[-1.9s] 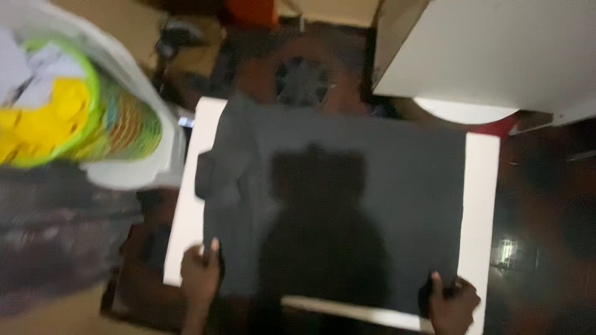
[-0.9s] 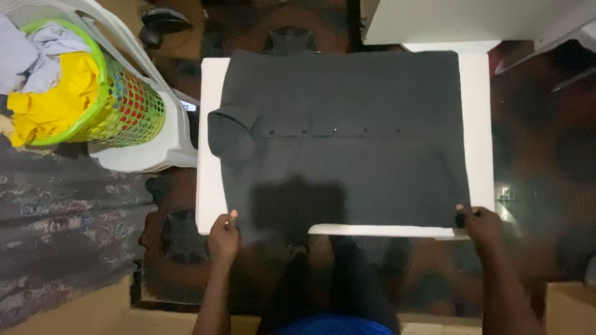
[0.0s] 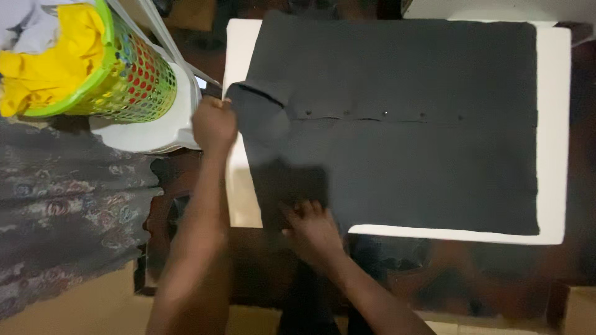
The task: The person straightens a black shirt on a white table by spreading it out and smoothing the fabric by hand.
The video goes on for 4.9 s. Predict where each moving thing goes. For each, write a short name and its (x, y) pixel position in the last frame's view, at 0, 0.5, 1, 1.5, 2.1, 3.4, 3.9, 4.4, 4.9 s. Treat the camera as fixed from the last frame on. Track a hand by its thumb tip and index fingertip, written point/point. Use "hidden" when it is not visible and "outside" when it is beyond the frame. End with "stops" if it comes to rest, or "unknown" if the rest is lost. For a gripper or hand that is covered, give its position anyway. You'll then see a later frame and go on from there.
black button-up shirt: (386, 116) (399, 114) stops
left hand: (231, 102)/(227, 111) (293, 134)/(264, 118) (323, 182)/(308, 162) (363, 183)/(349, 165) (408, 190)/(392, 153) (398, 178)/(382, 145) (394, 170)/(384, 139) (389, 167)/(383, 136) (392, 166)/(377, 134)
right hand: (285, 232)/(283, 205) (270, 260)/(258, 235) (382, 191)/(394, 169) (468, 184)/(492, 167) (502, 153)/(528, 140) (542, 151)/(577, 129) (407, 169)/(430, 132) (444, 170)/(485, 140) (550, 188)/(592, 176)

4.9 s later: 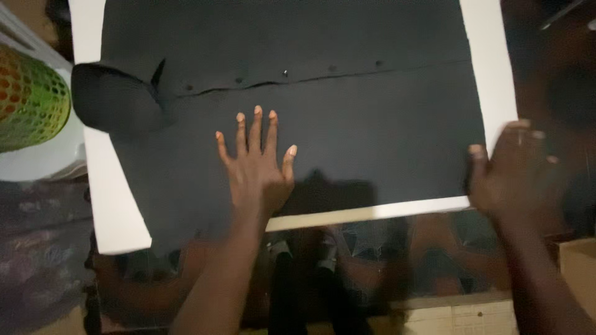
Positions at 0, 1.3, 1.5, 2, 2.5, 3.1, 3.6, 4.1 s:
black button-up shirt: (286, 76) (286, 76) (286, 76) (286, 76) (286, 76) (287, 88) stops
left hand: (290, 147)/(269, 113) (214, 185)/(200, 148) (132, 171)/(101, 143) (220, 149)/(215, 130) (247, 144)/(224, 107) (248, 150)/(224, 114) stops
right hand: (475, 144)/(517, 122) (302, 172)/(339, 132) (300, 173)/(337, 131) (300, 173)/(336, 133) (304, 172)/(339, 130) (470, 59)/(492, 65) (465, 68)/(479, 69) (397, 93)/(429, 56)

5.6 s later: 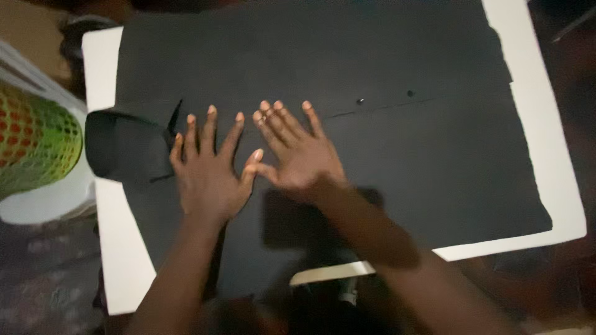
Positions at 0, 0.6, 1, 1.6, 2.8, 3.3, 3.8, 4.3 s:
left hand: (258, 154)/(239, 117) (256, 150)/(236, 114) (256, 149)/(236, 115) (253, 151)/(232, 115) (253, 165)/(231, 129) (258, 167)/(238, 133) (258, 165)/(237, 133) (257, 159)/(235, 123)
right hand: (247, 167)/(258, 112) (293, 152)/(319, 98) (314, 158)/(331, 97) (358, 151)/(380, 92) (457, 2)/outside (333, 68)/(334, 15) (414, 63)/(441, 19) (406, 113)/(428, 79)

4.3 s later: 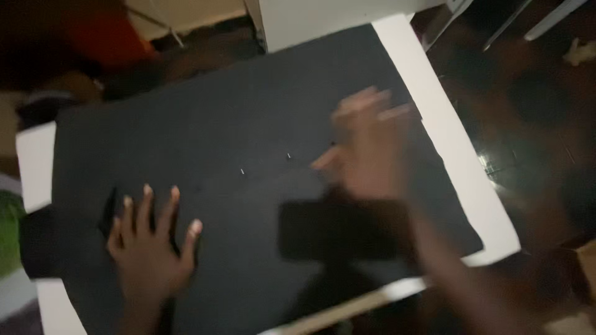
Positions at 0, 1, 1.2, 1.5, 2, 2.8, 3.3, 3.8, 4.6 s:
left hand: (197, 222)/(172, 189) (197, 212)/(171, 177) (195, 212)/(169, 179) (182, 203)/(169, 176) (171, 209)/(164, 205) (69, 274)/(57, 272) (107, 224)/(67, 210) (157, 249)/(142, 235) (136, 264)/(119, 236)
right hand: (331, 158)/(346, 125) (299, 254)/(310, 213) (413, 199)/(439, 161) (353, 193)/(377, 159) (340, 201)/(370, 157) (351, 197)/(384, 156) (355, 197)/(387, 155) (355, 196)/(387, 154) (358, 193)/(391, 150)

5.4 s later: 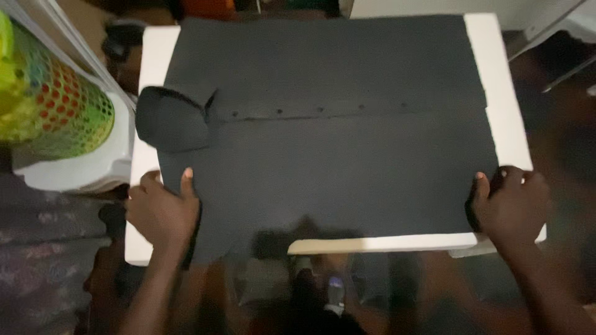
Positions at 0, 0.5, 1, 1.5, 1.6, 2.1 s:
black button-up shirt: (320, 113) (323, 117) (332, 156) (318, 181) (324, 181) (337, 178)
left hand: (188, 171)/(157, 176) (181, 206)/(186, 227) (174, 271)/(169, 276) (126, 109)/(106, 114) (154, 88)/(124, 96) (180, 68)/(171, 65)
right hand: (483, 175)/(514, 169) (493, 178)/(498, 197) (529, 244)/(531, 266) (487, 103)/(499, 99) (469, 89)/(486, 75) (455, 92)/(474, 69)

